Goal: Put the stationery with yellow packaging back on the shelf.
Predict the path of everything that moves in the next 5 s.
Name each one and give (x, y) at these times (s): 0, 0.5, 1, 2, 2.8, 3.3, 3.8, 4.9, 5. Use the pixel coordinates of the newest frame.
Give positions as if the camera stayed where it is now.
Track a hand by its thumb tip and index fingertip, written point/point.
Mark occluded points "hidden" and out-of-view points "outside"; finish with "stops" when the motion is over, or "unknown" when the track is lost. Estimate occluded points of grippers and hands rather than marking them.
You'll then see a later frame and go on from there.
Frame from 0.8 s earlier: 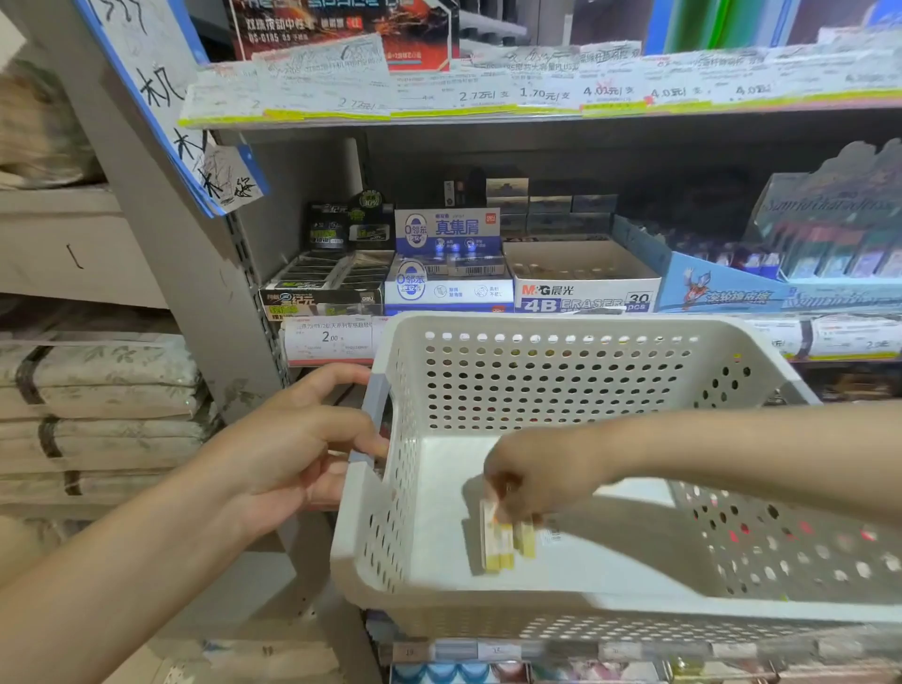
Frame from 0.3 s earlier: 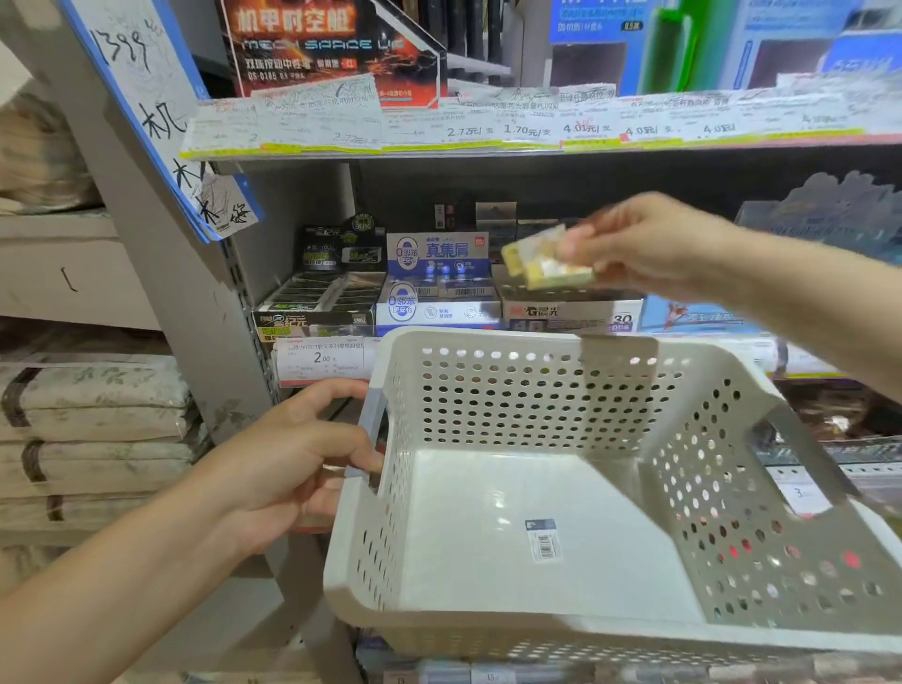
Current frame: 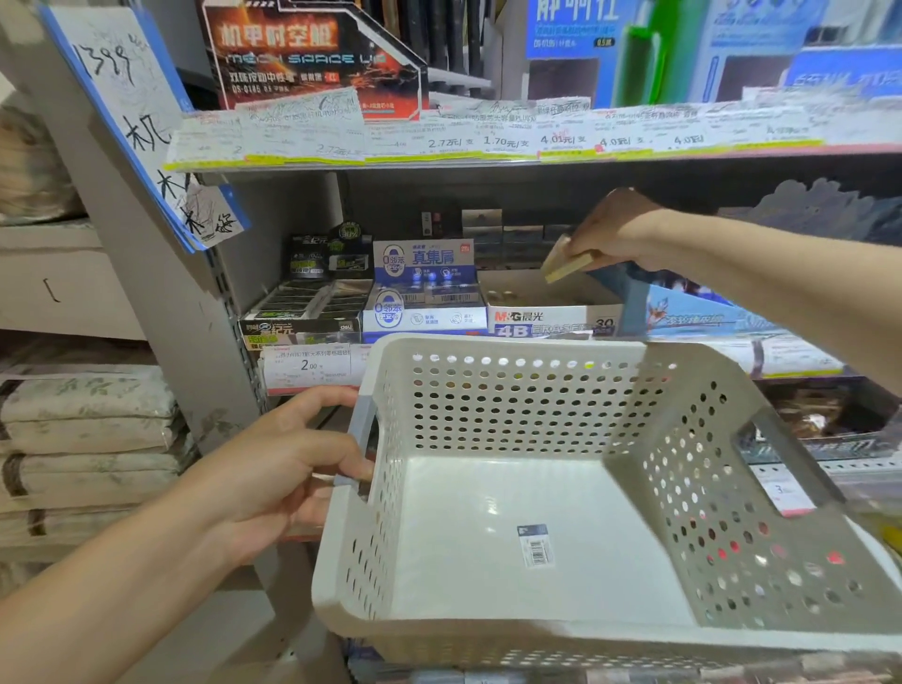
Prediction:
white perforated plastic basket: (575, 502) (570, 505) (569, 502) (558, 493) (576, 499) (538, 579) outside outside outside
yellow-packaged erasers: (567, 261) (548, 287) (556, 291) hidden hidden hidden hidden hidden hidden
left hand: (365, 477)/(389, 405) (357, 482)/(380, 408) (364, 479)/(386, 403) (362, 473)/(380, 400) (359, 503)/(378, 415) (344, 607)/(351, 497) outside/(242, 682) outside outside
right hand: (565, 251)/(577, 260) (547, 274)/(561, 272) (539, 283)/(555, 285) (560, 305)/(563, 303) (535, 266)/(525, 254) (616, 436)/(598, 393) outside/(616, 589) outside outside

